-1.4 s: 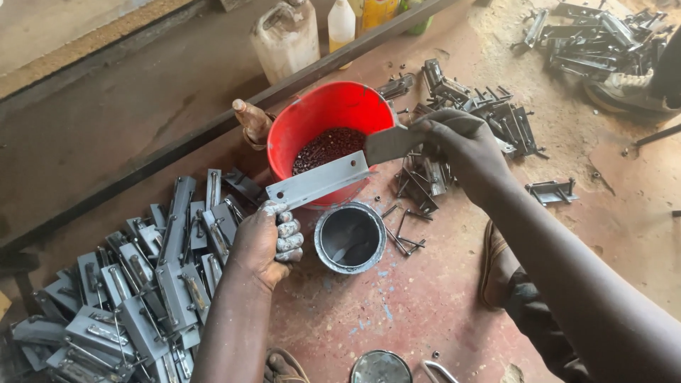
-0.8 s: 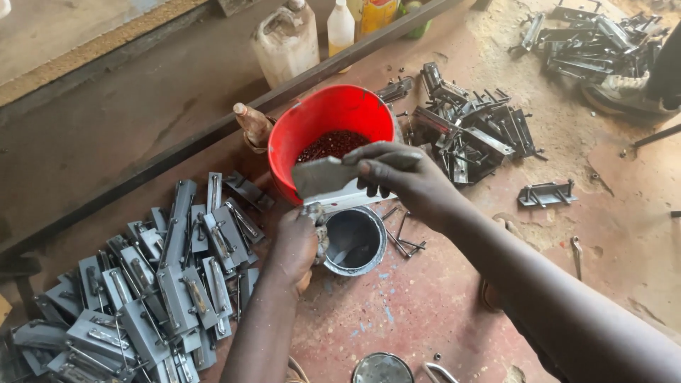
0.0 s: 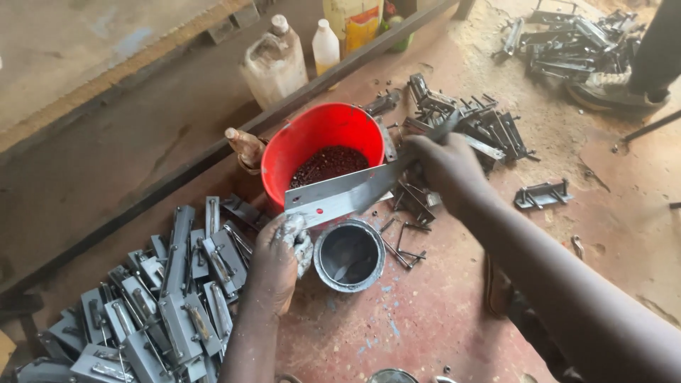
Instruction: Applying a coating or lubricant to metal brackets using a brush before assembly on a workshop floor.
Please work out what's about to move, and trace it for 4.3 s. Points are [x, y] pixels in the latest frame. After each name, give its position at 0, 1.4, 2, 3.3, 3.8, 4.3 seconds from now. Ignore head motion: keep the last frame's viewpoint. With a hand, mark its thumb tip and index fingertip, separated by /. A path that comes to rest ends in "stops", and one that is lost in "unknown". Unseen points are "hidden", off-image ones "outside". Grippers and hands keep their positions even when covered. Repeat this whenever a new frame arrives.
paint-covered flat brush: [392, 173] [407, 168] [380, 170] [345, 241] [352, 229] [402, 182]
grey metal angle bracket: [335, 196] [322, 190] [326, 203] [329, 223] [354, 250] [334, 251]
left hand: [303, 207]/[312, 220] [281, 210]/[287, 209] [295, 219]/[295, 237] [337, 211]/[355, 227] [330, 237]/[334, 225] [310, 242]/[316, 238]
right hand: [401, 144]/[400, 160] [412, 137]/[411, 154] [393, 157]/[394, 170] [342, 238]/[338, 229] [354, 238]/[348, 230] [397, 199]/[396, 196]

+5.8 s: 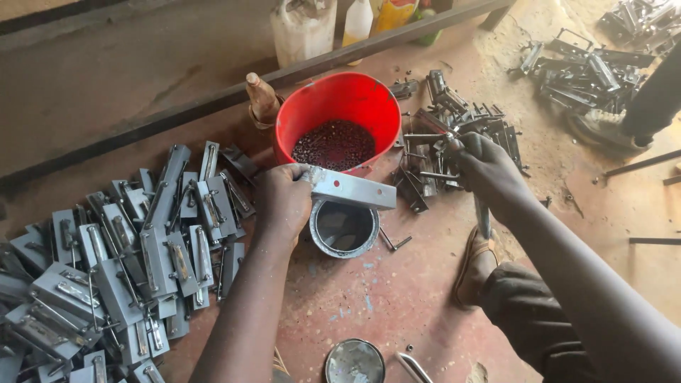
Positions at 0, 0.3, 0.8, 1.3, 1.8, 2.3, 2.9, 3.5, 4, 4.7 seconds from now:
paint-covered flat brush: [482, 207] [464, 217] [424, 176] [399, 185] [413, 216] [426, 245] [399, 254] [408, 255] [375, 199] [367, 201]
grey metal angle bracket: [349, 188] [358, 186] [358, 186] [355, 188] [368, 232] [369, 205] [368, 190] [362, 202] [321, 259] [330, 254]
metal strip with two bolts: [453, 155] [431, 166] [404, 174] [379, 189] [376, 236] [394, 218] [384, 207] [372, 216] hidden hidden
left hand: [319, 175]/[320, 168] [324, 173]/[327, 166] [327, 176]/[332, 169] [332, 176]/[337, 172] [369, 208]/[377, 208] [344, 192]/[339, 182] [375, 181]/[377, 213] [350, 214]/[351, 233] [335, 245]/[289, 260] [363, 251]/[298, 246]
right hand: [452, 148]/[447, 154] [424, 160]/[417, 158] [399, 174]/[394, 173] [376, 198]/[381, 175] [382, 213]/[371, 198] [386, 211]/[382, 215] [371, 203]/[369, 204] [367, 231]/[361, 236] [379, 181]/[375, 186] [368, 188]/[369, 191]

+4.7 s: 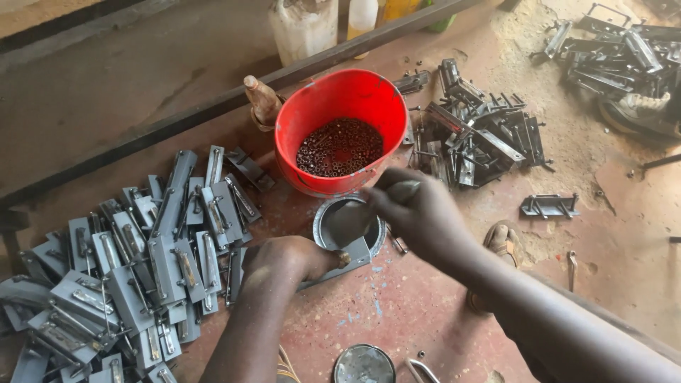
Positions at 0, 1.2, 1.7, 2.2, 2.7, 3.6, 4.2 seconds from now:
paint-covered flat brush: [365, 211] [377, 171] [378, 191] [368, 178] [451, 186] [450, 223] [449, 241]
grey metal angle bracket: [330, 265] [293, 151] [271, 144] [272, 135] [307, 187] [331, 206] [330, 193]
metal strip with two bolts: hidden [300, 144] [283, 133] [290, 127] [310, 155] [336, 192] [333, 174]
metal strip with two bolts: [395, 240] [395, 240] [395, 240] [395, 240] [395, 240] [389, 230] [442, 179]
left hand: [363, 263]/[297, 255] [323, 189]/[249, 129] [300, 186]/[230, 122] [312, 179]/[242, 121] [290, 173]/[323, 204] [296, 195]/[339, 236] [286, 176]/[321, 196]
right hand: [366, 197]/[367, 200] [420, 141]/[415, 165] [413, 160]/[415, 172] [411, 150]/[415, 165] [444, 134]/[444, 151] [395, 239]/[400, 240] [435, 194]/[433, 205]

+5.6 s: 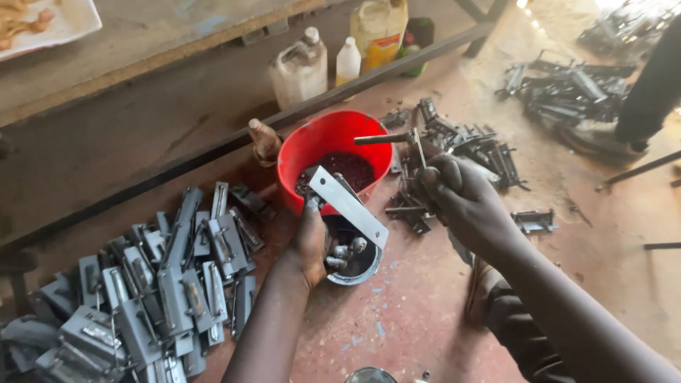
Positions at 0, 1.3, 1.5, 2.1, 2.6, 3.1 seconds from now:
paint-covered flat brush: [458, 234] [401, 201] [399, 204] [407, 250] [390, 223] [392, 242]
grey metal angle bracket: [348, 206] [337, 202] [344, 204] [346, 208] [356, 210] [377, 254]
metal strip with two bolts: [349, 188] hidden hidden [350, 186] [367, 187] hidden
metal strip with two bolts: [422, 162] [375, 190] [374, 192] [355, 206] [358, 210] [372, 251]
left hand: [317, 182]/[366, 213] [318, 178]/[335, 191] [323, 179]/[328, 187] [321, 180]/[362, 209] [342, 186]/[383, 217] [337, 237]/[324, 230]
right hand: [424, 169]/[417, 179] [380, 200]/[382, 214] [377, 204]/[382, 217] [369, 223]/[369, 208] [360, 242]/[364, 202] [362, 246]/[395, 254]

